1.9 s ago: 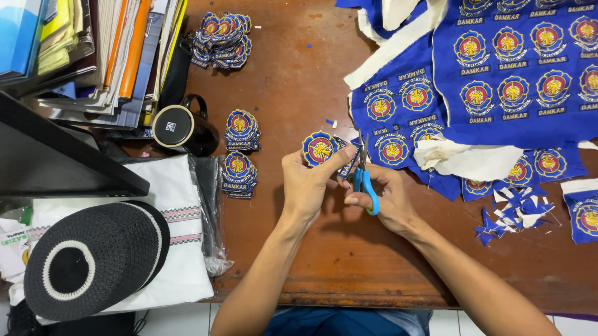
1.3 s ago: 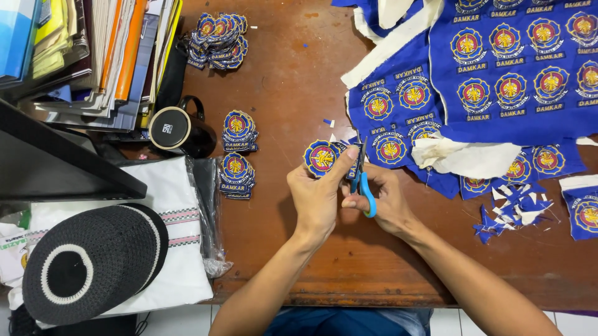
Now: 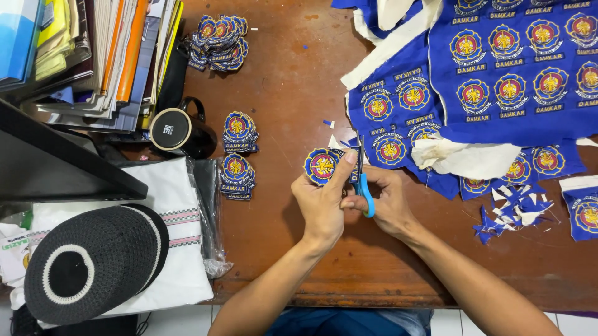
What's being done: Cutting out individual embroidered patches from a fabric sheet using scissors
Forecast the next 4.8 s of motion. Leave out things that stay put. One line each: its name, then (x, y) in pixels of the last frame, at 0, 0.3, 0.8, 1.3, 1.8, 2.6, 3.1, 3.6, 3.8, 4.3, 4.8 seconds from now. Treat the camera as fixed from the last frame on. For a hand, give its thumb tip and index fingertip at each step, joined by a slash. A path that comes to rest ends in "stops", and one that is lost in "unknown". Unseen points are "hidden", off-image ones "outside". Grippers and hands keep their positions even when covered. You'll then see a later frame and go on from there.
embroidered DAMKAR patch: (331, 167) (331, 167) (331, 166) (330, 166) (330, 166) (312, 145) (315, 140) (318, 139) stops
left hand: (353, 155)/(346, 171) (354, 157)/(347, 172) (354, 157)/(347, 173) (351, 157)/(345, 172) (352, 157)/(345, 173) (344, 144)/(333, 147) (343, 151)/(332, 135) (338, 156)/(328, 136) stops

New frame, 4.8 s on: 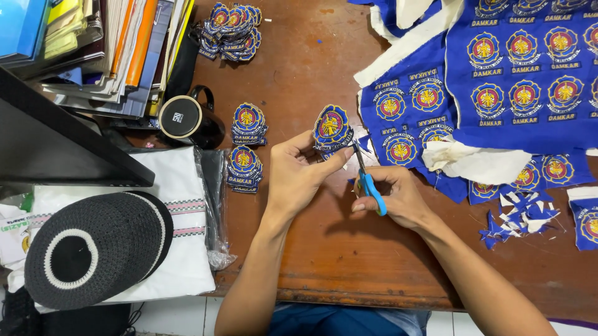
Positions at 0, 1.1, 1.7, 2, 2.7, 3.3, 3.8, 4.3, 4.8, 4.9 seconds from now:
embroidered DAMKAR patch: (333, 130) (330, 128) (332, 128) (332, 128) (333, 130) (334, 131) (330, 128) (320, 133) (321, 148) (322, 149)
right hand: (348, 203)/(362, 201) (343, 202)/(361, 203) (343, 203)/(360, 205) (341, 203)/(361, 206) (341, 203)/(361, 207) (340, 200)/(359, 207) (343, 193)/(358, 197) (334, 195)/(348, 198) (336, 195)/(356, 198) (336, 198)/(357, 199)

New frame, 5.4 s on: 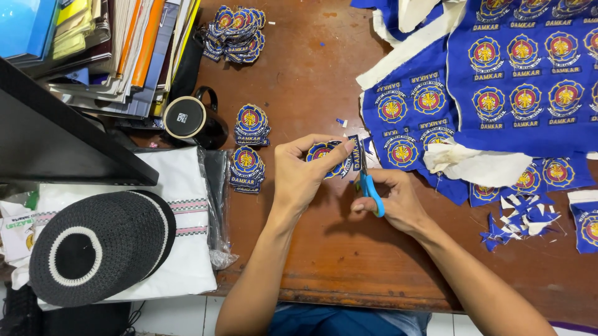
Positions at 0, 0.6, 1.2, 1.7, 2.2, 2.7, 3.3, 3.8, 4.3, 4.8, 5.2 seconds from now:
left hand: (352, 145)/(344, 137) (353, 143)/(343, 136) (353, 141)/(346, 134) (353, 140)/(345, 133) (351, 142)/(345, 134) (355, 142)/(348, 135) (355, 146)/(349, 140) (356, 146)/(348, 141) (353, 142)/(346, 137) (354, 144)/(341, 127) (348, 145)/(335, 128)
right hand: (349, 204)/(359, 197) (346, 201)/(365, 203) (343, 203)/(369, 206) (343, 201)/(367, 206) (347, 204)/(370, 207) (344, 199)/(370, 206) (346, 198)/(368, 202) (346, 200)/(367, 204) (342, 197)/(362, 204) (344, 203)/(363, 208) (345, 203)/(366, 207)

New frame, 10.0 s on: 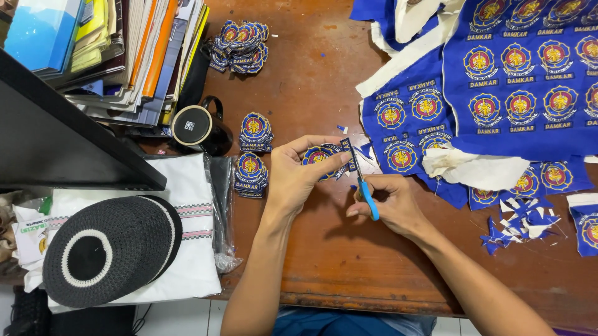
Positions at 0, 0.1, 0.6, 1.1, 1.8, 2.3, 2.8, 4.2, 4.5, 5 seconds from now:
left hand: (352, 156)/(340, 139) (352, 157)/(340, 140) (352, 157)/(340, 140) (347, 153)/(338, 143) (347, 156)/(338, 147) (346, 155)/(339, 145) (345, 155)/(338, 146) (345, 147)/(337, 137) (345, 149)/(332, 128) (345, 150)/(333, 128)

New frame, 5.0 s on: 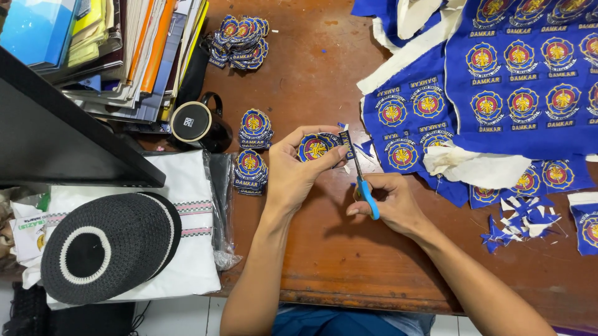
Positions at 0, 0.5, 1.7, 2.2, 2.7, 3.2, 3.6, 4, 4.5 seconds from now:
left hand: (346, 147)/(334, 125) (348, 149)/(337, 127) (349, 150)/(337, 130) (348, 149)/(336, 129) (348, 150)/(336, 129) (350, 151)/(339, 132) (350, 149)/(342, 145) stops

